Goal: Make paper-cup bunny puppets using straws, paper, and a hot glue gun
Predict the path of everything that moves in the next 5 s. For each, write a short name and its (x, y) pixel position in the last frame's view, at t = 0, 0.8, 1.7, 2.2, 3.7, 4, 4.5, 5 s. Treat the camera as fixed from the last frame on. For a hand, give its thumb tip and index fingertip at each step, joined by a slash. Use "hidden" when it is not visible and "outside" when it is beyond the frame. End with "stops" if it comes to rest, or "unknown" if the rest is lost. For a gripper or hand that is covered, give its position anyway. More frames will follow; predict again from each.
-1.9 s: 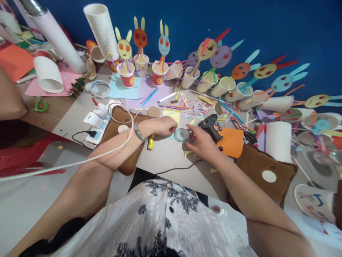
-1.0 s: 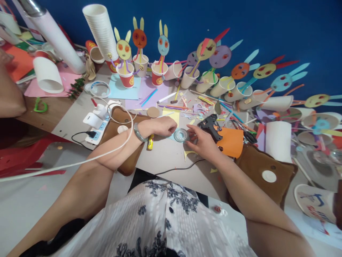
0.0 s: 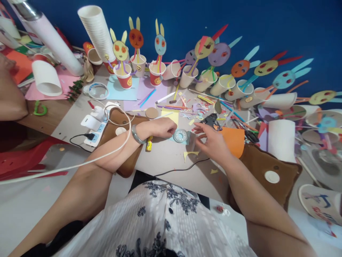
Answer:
left hand: (168, 134)/(169, 136) (175, 138)/(175, 142) (173, 141)/(173, 147) (172, 142)/(171, 149) (171, 138)/(174, 135) (173, 140)/(174, 136) (174, 140)/(175, 135) (172, 140)/(169, 132)
right hand: (196, 137)/(191, 124) (201, 138)/(199, 134) (191, 143)/(187, 137) (194, 147)/(187, 145) stops

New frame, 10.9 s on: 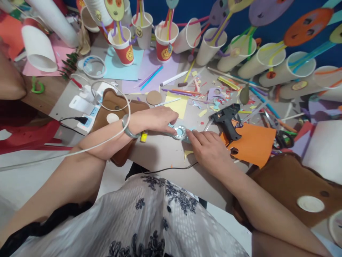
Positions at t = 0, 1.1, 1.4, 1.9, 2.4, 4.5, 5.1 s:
right hand: (195, 141)/(187, 130) (196, 141)/(188, 131) (197, 144)/(187, 130) (198, 145)/(189, 129) (198, 145)/(189, 131) (198, 149)/(191, 134) (198, 149)/(191, 133)

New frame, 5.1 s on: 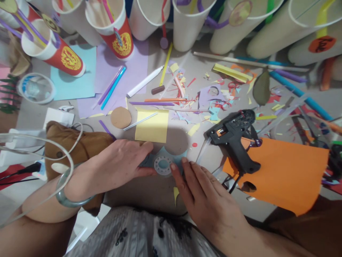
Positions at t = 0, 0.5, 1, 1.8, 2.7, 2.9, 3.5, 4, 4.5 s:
left hand: (153, 168)/(145, 154) (155, 168)/(147, 156) (157, 170)/(148, 157) (154, 168)/(147, 159) (156, 169)/(146, 156) (158, 168)/(146, 154) (156, 167)/(164, 154) (153, 170)/(164, 160) (151, 171)/(164, 158)
right hand: (188, 188)/(175, 165) (190, 188)/(175, 166) (189, 185)/(171, 164) (188, 185)/(170, 164) (188, 184)/(171, 164) (188, 185)/(173, 165) (187, 182)/(173, 165) (183, 176)/(170, 161) (173, 172)/(173, 156)

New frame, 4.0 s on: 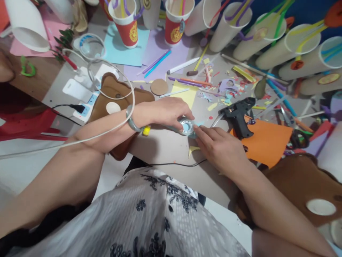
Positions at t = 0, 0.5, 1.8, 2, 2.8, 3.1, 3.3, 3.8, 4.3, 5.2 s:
left hand: (182, 129)/(189, 125) (180, 129)/(189, 124) (181, 129)/(187, 125) (181, 129)/(185, 127) (182, 123)/(174, 123) (178, 127)/(168, 124) (180, 128)/(167, 126) (182, 126)/(170, 125) (181, 126)/(167, 126) (177, 130)/(164, 127)
right hand: (202, 138)/(193, 126) (194, 135)/(193, 126) (191, 135)/(194, 130) (189, 135)/(194, 130) (189, 136)/(194, 128) (191, 136)/(195, 127) (193, 137)/(196, 126) (195, 140)/(197, 125) (197, 143)/(196, 130) (199, 146)/(196, 131)

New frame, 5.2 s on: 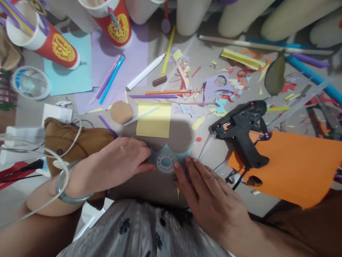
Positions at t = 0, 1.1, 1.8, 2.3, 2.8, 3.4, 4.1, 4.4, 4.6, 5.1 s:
small clear tape roll: (166, 163) (167, 163) (164, 162) (163, 162) (162, 163) (162, 161) (161, 162) (160, 170) (163, 169) (168, 168)
left hand: (152, 165)/(138, 162) (153, 164)/(139, 162) (154, 164)/(141, 163) (156, 162)/(147, 154) (151, 166)/(151, 155) (151, 168)/(150, 156) (152, 166)/(162, 164) (159, 176)/(159, 168) (163, 174)/(160, 166) (162, 172)/(164, 161)
right hand: (184, 183)/(176, 164) (185, 181)/(177, 163) (181, 177)/(167, 161) (179, 177)/(168, 162) (176, 176)/(173, 158) (177, 174)/(174, 156) (178, 176)/(173, 158) (179, 174)/(174, 157) (178, 175)/(173, 156) (185, 186)/(181, 161)

